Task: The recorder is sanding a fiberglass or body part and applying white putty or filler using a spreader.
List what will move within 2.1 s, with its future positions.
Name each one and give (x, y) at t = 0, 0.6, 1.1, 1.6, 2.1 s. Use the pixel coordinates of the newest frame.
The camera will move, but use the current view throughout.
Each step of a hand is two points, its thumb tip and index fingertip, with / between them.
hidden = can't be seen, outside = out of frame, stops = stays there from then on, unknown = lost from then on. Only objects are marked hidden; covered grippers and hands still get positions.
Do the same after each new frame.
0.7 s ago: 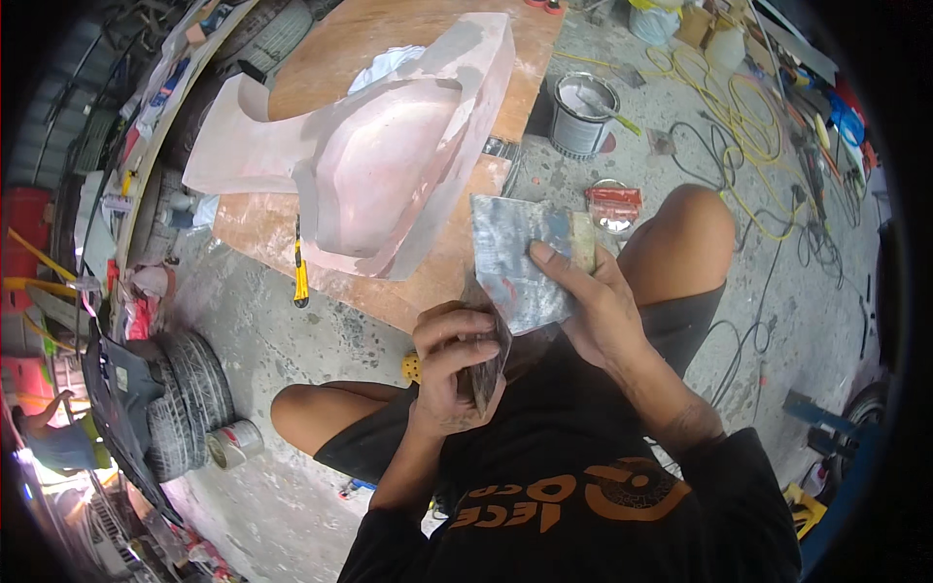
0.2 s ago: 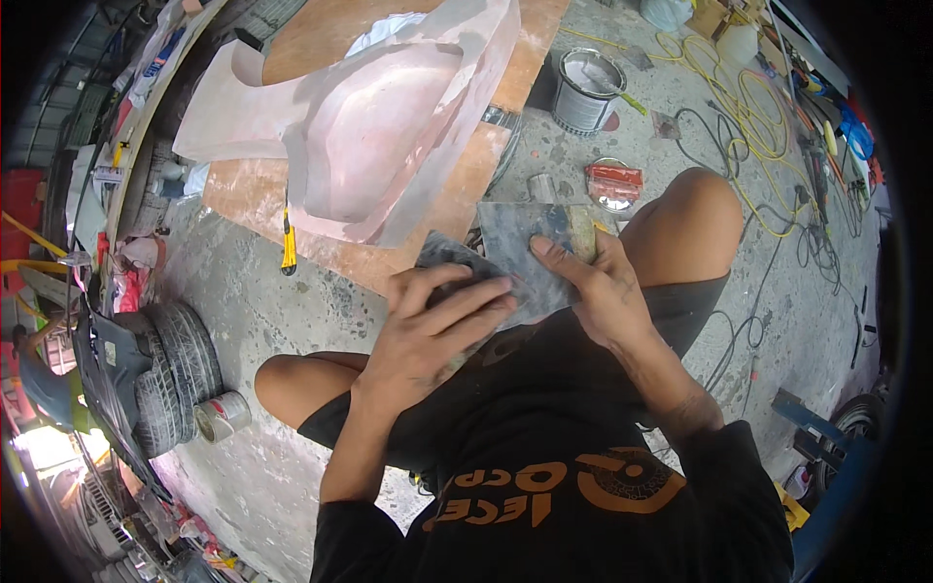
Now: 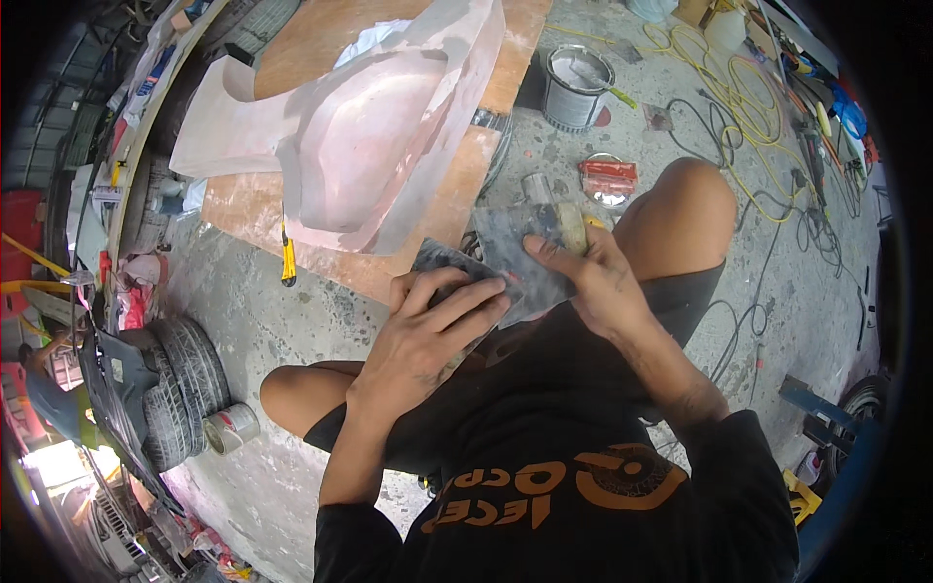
dark metal putty spreader: (458, 291) (427, 296) (445, 309) (449, 295) (432, 302)
left hand: (469, 342)/(486, 306) (435, 324)/(449, 283) (446, 331)/(427, 308) (450, 340)/(476, 286) (441, 331)/(455, 278)
right hand: (533, 241)/(520, 238) (543, 230)/(535, 220) (536, 231)/(529, 227) (523, 246)/(517, 241) (541, 242)/(535, 228)

